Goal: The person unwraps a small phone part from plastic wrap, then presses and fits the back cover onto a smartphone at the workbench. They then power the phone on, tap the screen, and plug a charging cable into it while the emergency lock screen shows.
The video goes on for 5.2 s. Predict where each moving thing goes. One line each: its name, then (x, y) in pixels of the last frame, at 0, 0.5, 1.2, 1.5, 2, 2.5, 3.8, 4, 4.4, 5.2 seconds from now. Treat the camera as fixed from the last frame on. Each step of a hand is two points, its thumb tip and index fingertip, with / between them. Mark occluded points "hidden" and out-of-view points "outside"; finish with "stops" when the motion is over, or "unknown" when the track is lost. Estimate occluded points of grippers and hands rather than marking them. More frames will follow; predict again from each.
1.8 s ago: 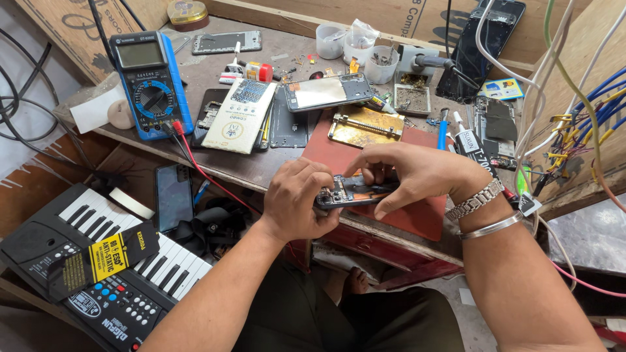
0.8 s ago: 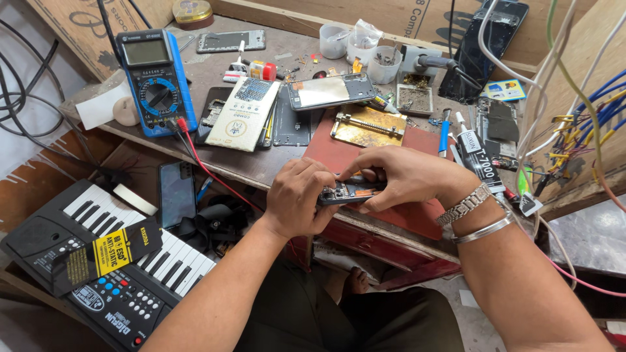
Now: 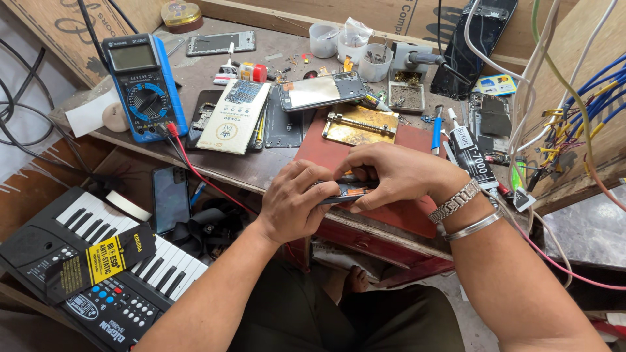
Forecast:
dark smartphone with exposed internals: (348, 193) (347, 173) (335, 166) (335, 166) (335, 165) (333, 166) (319, 170) (315, 171) (312, 172) (319, 166)
left hand: (331, 200)/(336, 188) (326, 178)/(321, 167) (323, 166)/(316, 158) (322, 166)/(315, 158) (322, 165)/(316, 156) (322, 166)/(316, 156) (309, 172)/(304, 165) (305, 173)/(301, 168) (302, 173)/(297, 169) (308, 168)/(302, 160)
right hand: (357, 213)/(340, 181) (355, 187)/(347, 155) (349, 171)/(347, 157) (349, 170)/(349, 157) (349, 169)/(349, 154) (346, 170)/(349, 157) (333, 175)/(339, 164) (328, 176)/(335, 166) (323, 177)/(329, 166) (331, 170)/(336, 158)

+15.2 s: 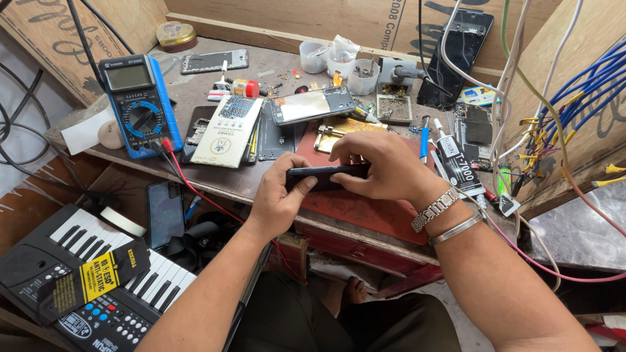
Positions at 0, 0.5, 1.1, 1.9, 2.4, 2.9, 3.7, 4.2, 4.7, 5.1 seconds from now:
dark smartphone with exposed internals: (326, 177) (329, 177) (312, 195) (358, 199) (384, 177) (387, 160) (387, 159) (385, 160) (398, 167) (398, 167)
left hand: (313, 178)/(307, 172) (316, 182)/(309, 173) (294, 200)/(286, 191) (284, 207)/(269, 182) (286, 208)/(277, 196) (286, 207)/(281, 201) (289, 206)/(282, 203) (290, 205)/(283, 203) (293, 201)/(286, 197) (256, 146)/(240, 126)
right hand: (339, 181)/(336, 159) (344, 185)/(336, 161) (343, 207)/(332, 185) (368, 222)/(371, 206) (389, 204)/(399, 191) (396, 181)/(396, 161) (376, 185)/(393, 167) (376, 188)/(390, 172) (350, 187)/(350, 172) (336, 198)/(336, 172)

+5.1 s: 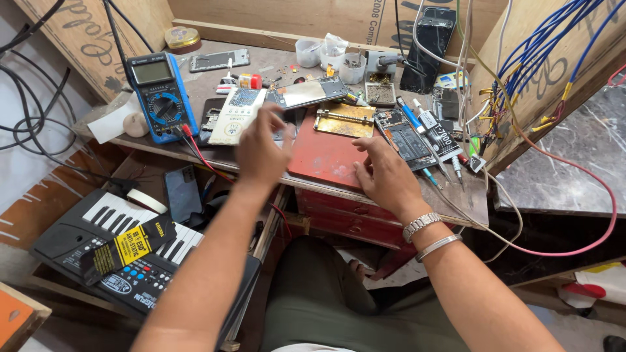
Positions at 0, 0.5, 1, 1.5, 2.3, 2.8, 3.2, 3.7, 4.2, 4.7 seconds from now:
flat white screen box: (237, 115) (243, 113) (243, 108) (222, 70) (286, 79) (318, 89) (309, 90) stops
rubber-banded smartphone with green back: hidden hidden hidden (258, 123) (258, 123) (254, 122) (251, 121) (251, 113) (262, 125) (340, 182)
left hand: (289, 128)/(276, 111) (258, 128)/(228, 99) (257, 125)/(219, 88) (239, 89)/(196, 47) (286, 100)/(266, 59) (310, 104)/(304, 67) (265, 110)/(238, 89) (271, 119)/(221, 80) (264, 104)/(257, 105) (344, 159)/(327, 137)
right hand: (356, 166)/(356, 144) (358, 165)/(359, 145) (360, 164)/(361, 147) (362, 162)/(363, 145) (359, 165)/(360, 150) (358, 164)/(358, 151) (359, 163)/(359, 150) (358, 164)/(358, 154) (358, 161)/(359, 153) (363, 167)/(333, 158)

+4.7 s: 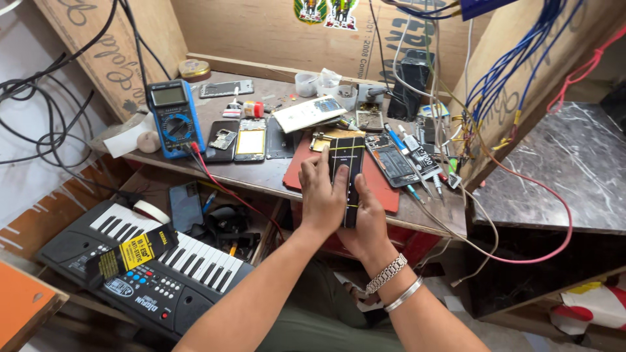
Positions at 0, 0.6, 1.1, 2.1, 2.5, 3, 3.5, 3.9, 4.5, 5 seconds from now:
rubber-banded smartphone with green back: (346, 179) (335, 211) (337, 194) (310, 194) (305, 194) (293, 189) (308, 204) (310, 207) (310, 201) (302, 200)
left hand: (345, 169)/(329, 149) (377, 170)/(354, 117) (319, 181)/(340, 179) (316, 203)/(333, 194) (317, 203)/(336, 197) (302, 188)/(326, 178) (313, 203)/(337, 199) (315, 206)/(337, 201) (326, 221)/(329, 181) (326, 226)/(325, 174)
right hand: (363, 176)/(335, 169) (357, 193)/(329, 183) (365, 187)/(340, 181) (339, 183)/(340, 188) (377, 162)/(374, 155) (400, 178)/(401, 167) (333, 190)/(342, 169) (338, 185)/(348, 173) (340, 193)/(354, 185) (356, 183)/(358, 176)

